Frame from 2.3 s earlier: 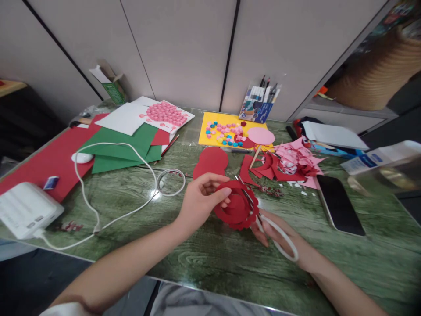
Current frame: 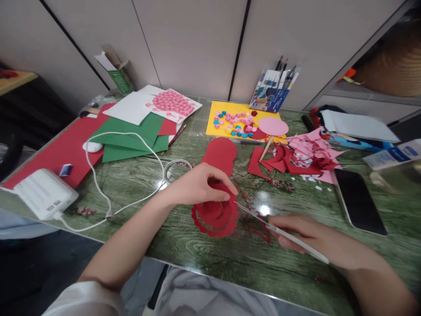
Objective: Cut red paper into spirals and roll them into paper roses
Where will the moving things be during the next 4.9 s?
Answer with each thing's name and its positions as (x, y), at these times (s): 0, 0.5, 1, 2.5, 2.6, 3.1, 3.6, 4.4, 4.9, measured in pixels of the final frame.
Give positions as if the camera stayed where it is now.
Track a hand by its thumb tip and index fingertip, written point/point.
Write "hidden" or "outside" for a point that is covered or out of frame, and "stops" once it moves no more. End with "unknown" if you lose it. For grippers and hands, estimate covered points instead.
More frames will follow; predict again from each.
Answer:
red scalloped paper spiral: (215, 212) (210, 220) (210, 221) (228, 201) (231, 201) (239, 201) (246, 201) (242, 201) (244, 194)
white-handled scissors: hidden (275, 237) (273, 237) (279, 222) (280, 220) (278, 220) (273, 220) (269, 218) (269, 214)
left hand: (229, 197)/(239, 196) (226, 208)/(237, 209) (226, 209)/(235, 210) (237, 186)/(239, 180) (239, 184)/(239, 177) (243, 181)/(242, 174) (243, 182)/(236, 176) (240, 181)/(235, 173) (238, 174)/(234, 167)

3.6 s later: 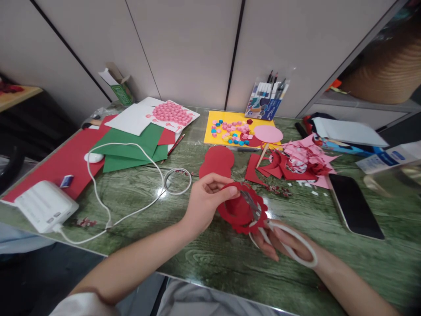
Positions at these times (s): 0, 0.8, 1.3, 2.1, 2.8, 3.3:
red scalloped paper spiral: (242, 209) (239, 209) (240, 203) (243, 208) (235, 207) (225, 207)
left hand: (239, 191)/(232, 185) (236, 189)/(231, 182) (234, 183)/(230, 176) (237, 188)/(234, 184) (233, 185)/(231, 180) (230, 186)/(231, 181)
right hand: (274, 228)/(260, 245) (262, 228)/(263, 243) (259, 224)/(265, 241) (260, 227)/(258, 238) (262, 229)/(264, 242) (262, 233)/(260, 238)

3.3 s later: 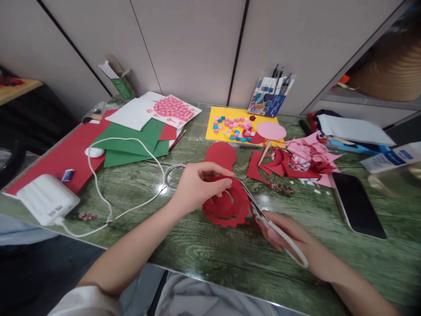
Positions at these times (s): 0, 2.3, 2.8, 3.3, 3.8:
red scalloped paper spiral: (227, 204) (207, 224) (204, 229) (211, 218) (232, 206)
white-handled scissors: (268, 223) (268, 247) (268, 243) (267, 239) (275, 225)
left hand: (232, 182)/(233, 177) (220, 211)/(231, 214) (217, 217)/(230, 223) (224, 204)/(233, 205) (237, 187)/(240, 181)
right hand: (264, 230)/(262, 235) (271, 261)/(261, 258) unknown

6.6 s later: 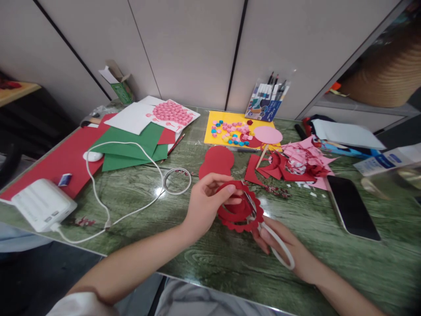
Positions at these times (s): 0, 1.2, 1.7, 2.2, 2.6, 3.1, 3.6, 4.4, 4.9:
red scalloped paper spiral: (239, 207) (232, 209) (233, 211) (228, 210) (220, 213) (214, 221) (210, 228) (209, 233) (218, 219)
white-handled scissors: (262, 225) (268, 225) (269, 225) (268, 226) (269, 229) (271, 237) (272, 245) (271, 248) (273, 236)
left hand: (235, 188)/(233, 182) (236, 188)/(236, 182) (239, 191)/(234, 185) (237, 191)/(234, 185) (234, 196)/(235, 191) (232, 208)/(234, 203) (227, 221)/(233, 218) (227, 225)/(232, 220) (233, 205)/(233, 199)
right hand: (256, 228)/(260, 243) (263, 230)/(264, 244) (265, 231)/(271, 243) (265, 233)/(264, 242) (266, 236)/(269, 245) (272, 245)/(272, 250) (275, 255)/(271, 258) (276, 257)/(268, 255) (275, 246)/(275, 253)

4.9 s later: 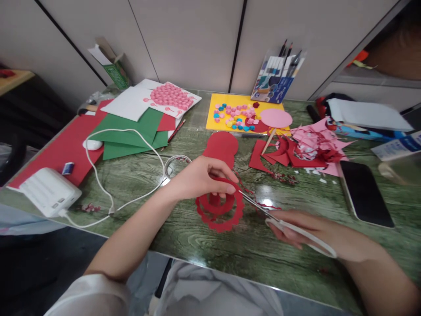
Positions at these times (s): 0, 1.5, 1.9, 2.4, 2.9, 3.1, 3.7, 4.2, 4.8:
red scalloped paper spiral: (220, 205) (243, 198) (242, 198) (245, 194) (239, 193) (237, 193) (225, 197) (224, 197) (227, 194)
white-handled scissors: (278, 222) hidden (268, 215) (272, 209) (272, 210) (272, 210) (275, 215) stops
left hand: (237, 191)/(236, 185) (244, 177)/(235, 174) (244, 177)/(237, 173) (242, 173)/(237, 168) (240, 171)/(238, 167) (239, 172)/(237, 168) (237, 181)/(236, 176) stops

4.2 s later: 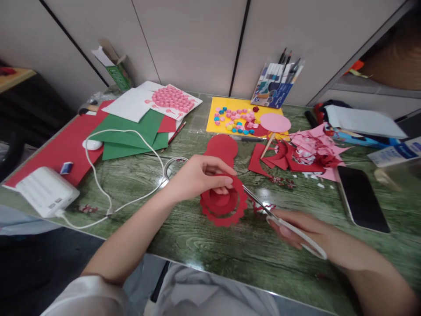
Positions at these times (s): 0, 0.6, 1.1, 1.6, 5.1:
red scalloped paper spiral: (224, 200) (226, 198) (227, 198) (227, 192) (235, 197)
white-handled scissors: (273, 219) (272, 218) (275, 219) (283, 218) (279, 221)
left hand: (235, 184)/(236, 178) (236, 184)/(237, 180) (237, 182)/(236, 177) (233, 174)/(234, 169) (243, 180)/(241, 175)

